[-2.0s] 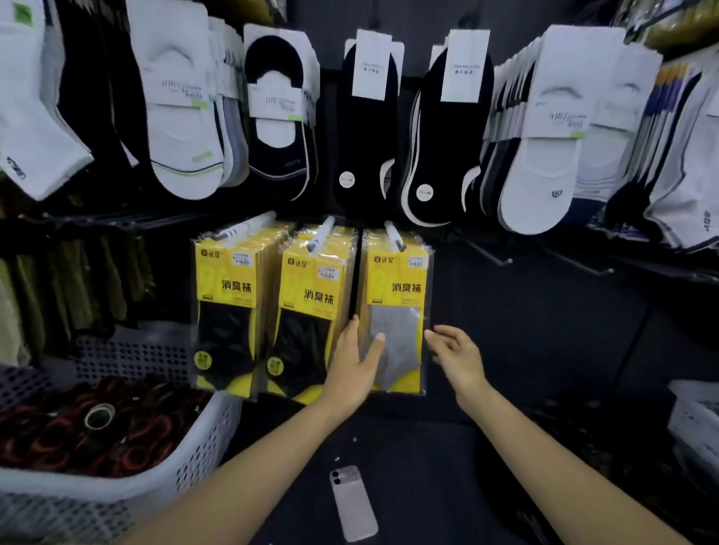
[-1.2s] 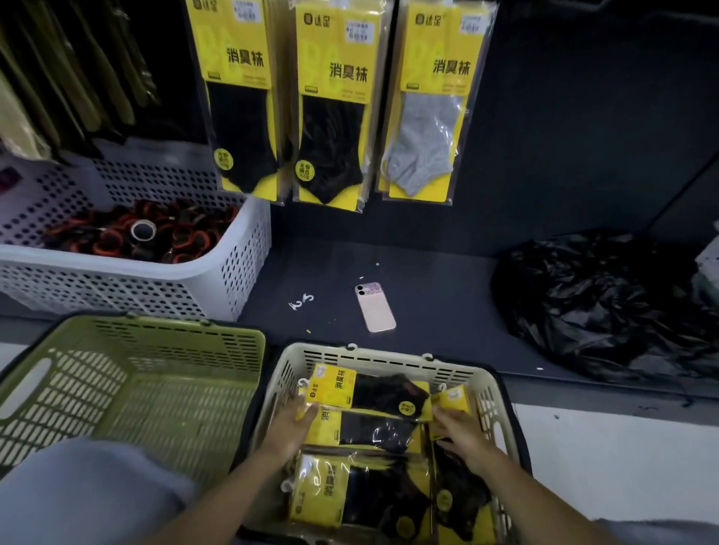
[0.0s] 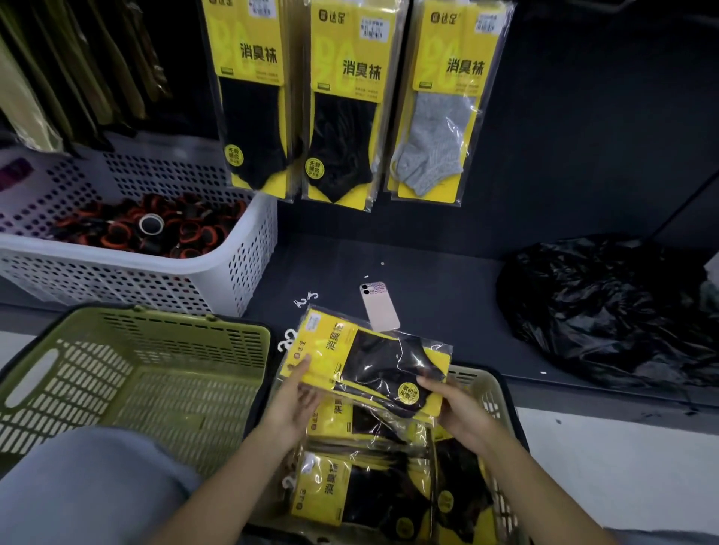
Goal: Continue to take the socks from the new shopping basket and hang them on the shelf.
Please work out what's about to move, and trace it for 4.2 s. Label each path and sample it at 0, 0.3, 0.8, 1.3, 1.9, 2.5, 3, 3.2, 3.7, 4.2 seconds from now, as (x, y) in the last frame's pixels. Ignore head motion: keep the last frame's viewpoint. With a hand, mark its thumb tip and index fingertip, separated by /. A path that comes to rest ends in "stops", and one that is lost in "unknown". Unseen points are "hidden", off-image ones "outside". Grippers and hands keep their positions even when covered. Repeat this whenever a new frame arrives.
yellow pack of black socks with red logo: (373, 362) (369, 324) (435, 280) (488, 156) (441, 119) (471, 15) (471, 15) hidden hidden hidden
yellow pack of black socks with yellow logo: hidden hidden (374, 255) (343, 150) (355, 146) (422, 174) (462, 125) (449, 129) (460, 115) (431, 36)
yellow pack of black socks with yellow logo: hidden hidden hidden hidden hidden (365, 169) (349, 157) (351, 156) (381, 167) (453, 171)
left hand: (313, 359)/(315, 365) (347, 324)/(345, 317) (415, 233)/(402, 224) (316, 63)/(317, 74) (330, 67)/(331, 84) (379, 51)/(375, 72) (329, 22)/(316, 81) (329, 22)/(319, 69) (377, 32)/(364, 84) (448, 64)/(436, 55)
right hand: (414, 383)/(406, 369) (408, 371)/(404, 361) (458, 229)/(455, 221) (537, 81)/(521, 84) (477, 82)/(471, 97) (478, 87)/(464, 92) (505, 25)/(496, 17) (486, 36)/(478, 30) (497, 57)/(492, 69) (521, 59)/(518, 59)

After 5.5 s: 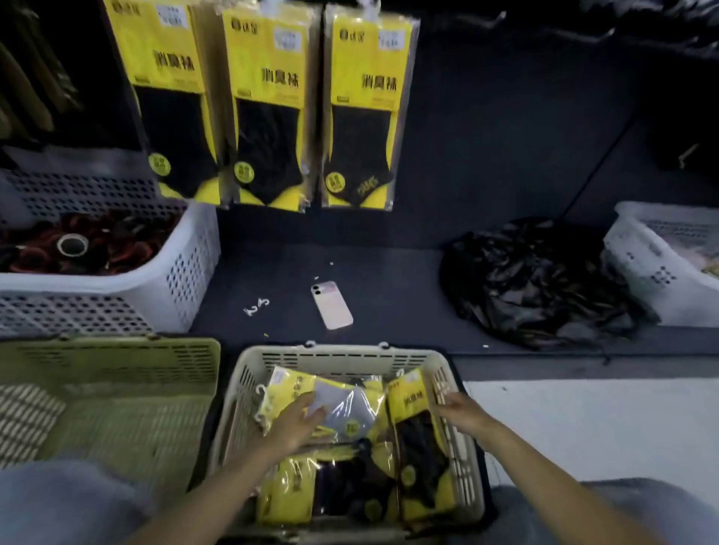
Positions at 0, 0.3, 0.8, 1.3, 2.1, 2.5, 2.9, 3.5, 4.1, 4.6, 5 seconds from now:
yellow pack of black socks with red logo: (419, 444) (419, 443) (416, 441) (451, 395) (402, 266) (419, 218) (426, 181) (384, 135) (391, 101) hidden hidden
yellow pack of white socks: hidden hidden hidden hidden (351, 275) (366, 213) (343, 156) (255, 68) (325, 102) (446, 167) (486, 151)
yellow pack of white socks with green logo: hidden hidden hidden hidden hidden (359, 202) (301, 150) (186, 49) (269, 83) (393, 132) (365, 117)
yellow pack of grey socks with logo: hidden hidden hidden (398, 419) (323, 252) (330, 191) (270, 140) (150, 54) (237, 86) (340, 130) (289, 117)
left hand: (325, 410)/(317, 397) (312, 454)/(309, 441) (317, 453)/(317, 441) (393, 395)/(389, 403) (370, 241)/(356, 230) (378, 173)/(361, 176) (307, 106)/(306, 115) (194, 2)/(192, 8) (275, 32)/(275, 47) (375, 99)/(378, 111) (323, 78)/(326, 80)
right hand: (425, 403)/(431, 402) (409, 444)/(428, 429) (413, 456)/(423, 434) (448, 404)/(445, 396) (436, 226)/(433, 208) (442, 164)/(429, 164) (454, 129)/(438, 125) (399, 84)/(390, 89) (417, 60)/(400, 76) (467, 114)/(454, 120) (516, 95)/(504, 97)

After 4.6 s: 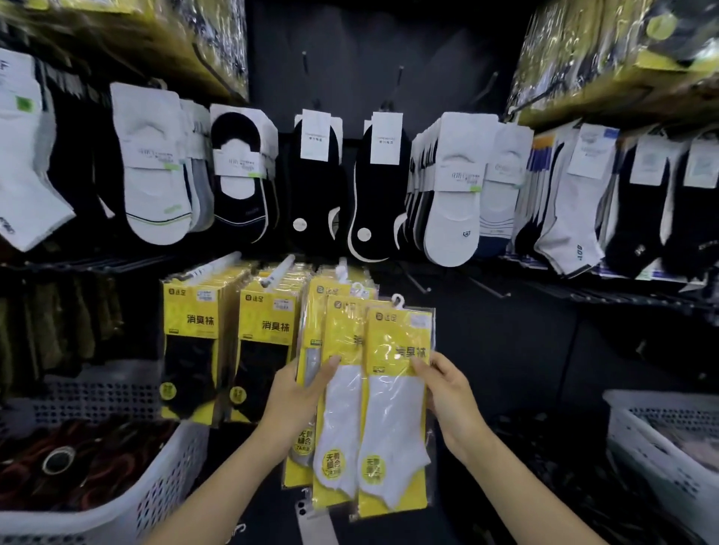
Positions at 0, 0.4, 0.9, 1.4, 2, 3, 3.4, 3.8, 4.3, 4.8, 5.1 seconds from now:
yellow pack of white socks: (395, 407) (438, 378) (422, 366) (430, 311) (430, 311) hidden hidden hidden hidden hidden hidden
yellow pack of white socks with green logo: (340, 399) (323, 384) (322, 385) (390, 412) (431, 374) (393, 355) (393, 355) hidden hidden hidden hidden
yellow pack of grey socks with logo: (309, 382) (272, 372) (271, 372) (340, 385) (321, 374) (434, 398) (426, 376) (416, 352) (399, 321) hidden hidden
yellow pack of black socks with red logo: hidden hidden hidden hidden hidden (343, 367) (335, 356) (351, 363) (437, 389) (417, 366) (413, 351)
left hand: (337, 357)/(341, 363) (300, 343)/(302, 343) (296, 341)/(299, 340) (362, 359)/(360, 364) (310, 342)/(309, 358) (335, 342)/(319, 341) (327, 335)/(331, 351) (346, 341)/(349, 357) (425, 351)/(413, 330) (407, 337)/(388, 326) (393, 380)/(377, 364)
right hand: (412, 358)/(403, 360) (452, 335)/(444, 336) (443, 347)/(450, 350) (403, 352)/(403, 346) (440, 327)/(434, 325) (458, 329)/(449, 324) (435, 312)/(430, 310) (444, 340)/(450, 342) (455, 343)/(452, 340) (429, 329)/(433, 331) (434, 373)/(449, 371)

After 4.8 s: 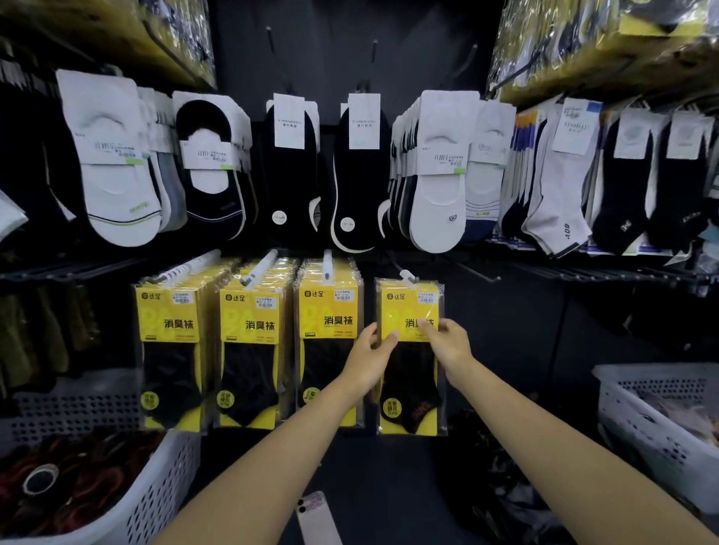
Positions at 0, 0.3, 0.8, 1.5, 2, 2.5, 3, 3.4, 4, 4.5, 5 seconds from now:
yellow pack of black socks with red logo: (409, 357) (404, 343) (402, 343) (402, 343) (402, 343) (402, 343) (402, 343) (402, 343) hidden hidden hidden
yellow pack of black socks with red logo: hidden hidden outside outside outside (341, 513) (381, 479) (446, 381) (407, 341) (417, 313) (417, 313)
yellow pack of black socks: hidden hidden hidden hidden hidden hidden (332, 459) (322, 393) (335, 383) (368, 411) (433, 368)
yellow pack of black socks with red logo: hidden hidden hidden hidden hidden hidden hidden hidden hidden (328, 372) (326, 391)
left hand: (397, 328)/(377, 318) (385, 373)/(368, 357) outside outside outside (331, 502)/(326, 481) (334, 420)/(339, 413) (295, 338)/(286, 345) (308, 326)/(303, 348) (351, 348)/(343, 349) (301, 330)/(284, 364)
right hand: (420, 318)/(423, 320) (427, 363)/(442, 360) outside outside outside (365, 466)/(373, 431) (402, 422)/(394, 410) (458, 339)/(452, 336) (429, 326)/(435, 337) (389, 340)/(384, 347) (447, 316)/(442, 318)

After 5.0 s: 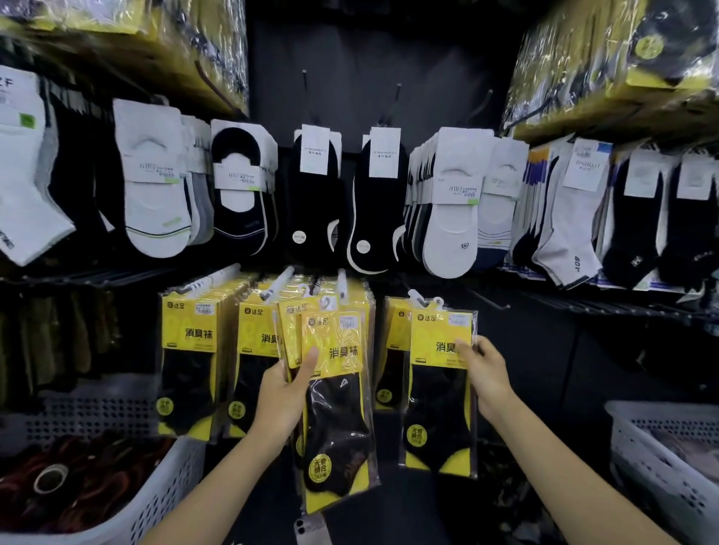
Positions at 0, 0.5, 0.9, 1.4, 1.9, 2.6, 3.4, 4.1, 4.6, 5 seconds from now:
yellow pack of black socks: (440, 391) (416, 373) (424, 328) (424, 328) hidden hidden hidden hidden hidden hidden
yellow pack of black socks with red logo: (336, 407) (339, 412) (374, 436) (440, 405) (423, 383) hidden hidden hidden hidden hidden
yellow pack of black socks: (292, 343) (301, 344) (341, 358) (345, 390) (340, 381) (419, 398) (410, 363) (402, 352) stops
left hand: (316, 346)/(297, 377) (325, 349)/(317, 369) (368, 365)/(364, 367) (332, 348)/(336, 359) (328, 343)/(314, 364) (413, 355)/(413, 349) (402, 339)/(383, 323) (364, 488)/(352, 461) outside outside
right hand: (456, 340)/(451, 342) (440, 355)/(446, 360) (405, 368)/(395, 374) (464, 352)/(457, 349) (437, 336)/(435, 337) (441, 351)/(435, 353) (427, 332)/(428, 336) (412, 486)/(414, 477) outside outside

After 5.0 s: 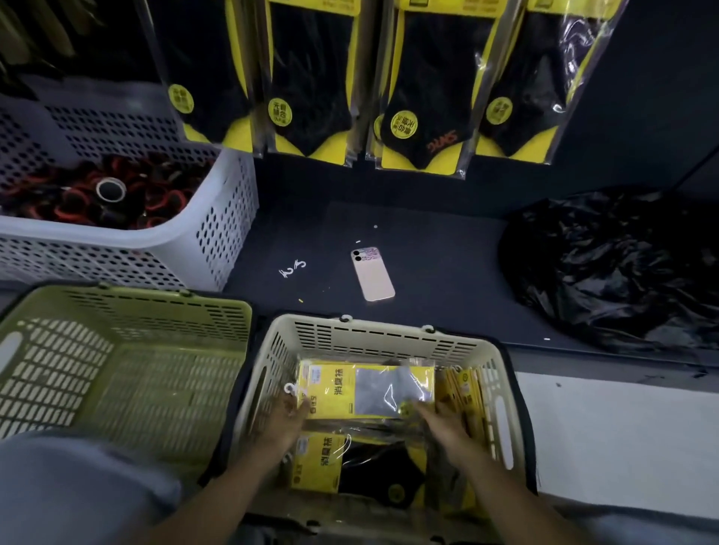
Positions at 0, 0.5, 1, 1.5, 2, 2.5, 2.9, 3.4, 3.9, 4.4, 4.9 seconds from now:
yellow pack of grey socks: (365, 390) (371, 392) (357, 423) (573, 366) outside outside outside hidden hidden hidden hidden
yellow pack of black socks with red logo: hidden hidden hidden (383, 255) (431, 153) (442, 40) (450, 66) (506, 94) (614, 108) (579, 74) outside
yellow packs of grey logo socks: hidden hidden hidden hidden hidden hidden hidden (423, 33) (425, 90) (435, 88) (493, 123)
left hand: (310, 399)/(302, 402) (321, 396)/(317, 409) (321, 318)/(315, 317) (426, 240)/(409, 217) (426, 33)/(414, 33) outside outside outside outside/(369, 17) outside/(396, 7) outside
right hand: (413, 399)/(426, 401) (414, 400)/(431, 401) (387, 355)/(400, 323) (479, 221)/(463, 218) (659, 114)/(629, 117) outside (630, 56)/(621, 49) outside outside/(696, 1) outside outside/(564, 4)

